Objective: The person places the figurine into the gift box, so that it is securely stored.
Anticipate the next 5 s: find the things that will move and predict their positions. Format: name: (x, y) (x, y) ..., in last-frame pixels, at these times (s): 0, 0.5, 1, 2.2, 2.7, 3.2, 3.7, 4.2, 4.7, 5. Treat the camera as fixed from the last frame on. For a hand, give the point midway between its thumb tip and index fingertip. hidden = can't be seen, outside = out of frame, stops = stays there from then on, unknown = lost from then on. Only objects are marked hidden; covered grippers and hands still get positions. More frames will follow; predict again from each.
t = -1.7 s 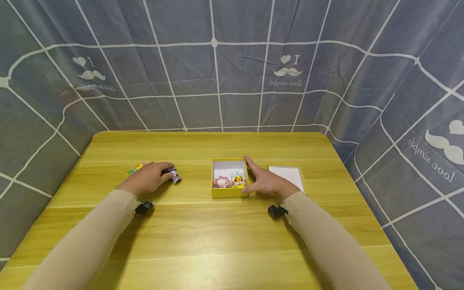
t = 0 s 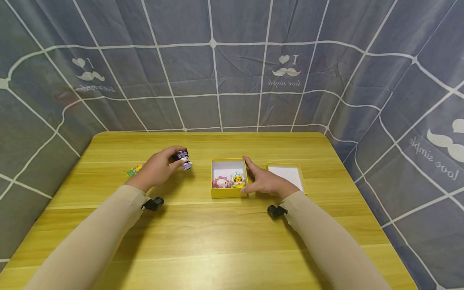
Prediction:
purple and black figurine: (184, 160) (197, 155) (211, 155) (228, 159) (231, 161) (234, 163) (235, 165) stops
left hand: (181, 156) (193, 152) (208, 152) (226, 158) (230, 160) (232, 162) (233, 164) stops

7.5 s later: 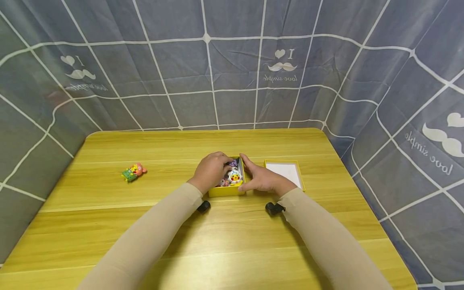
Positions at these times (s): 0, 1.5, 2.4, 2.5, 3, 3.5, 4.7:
left hand: (229, 165) (229, 165) (229, 165) (229, 165) (222, 160) (199, 152) (146, 164)

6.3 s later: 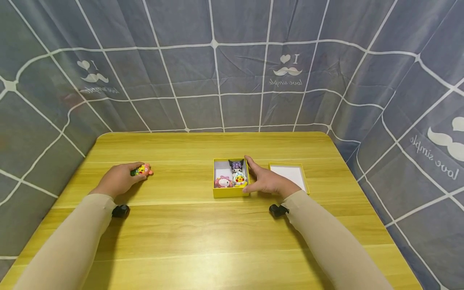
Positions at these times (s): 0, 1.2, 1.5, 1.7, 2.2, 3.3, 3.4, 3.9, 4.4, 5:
pink, yellow and green figurine: (141, 171) (142, 171) (142, 171) (142, 167) (148, 162) (182, 156) (185, 155) (200, 156) (208, 157) (218, 160)
left hand: (141, 170) (141, 170) (140, 171) (141, 168) (149, 161) (186, 154) (188, 153) (204, 153) (212, 155) (222, 158)

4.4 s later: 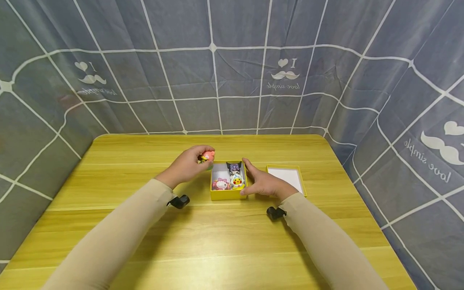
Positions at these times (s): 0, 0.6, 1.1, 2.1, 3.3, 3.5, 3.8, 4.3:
pink, yellow and green figurine: (207, 159) (218, 162) (221, 163) (223, 167) stops
left hand: (211, 157) (220, 160) (222, 160) (222, 164) stops

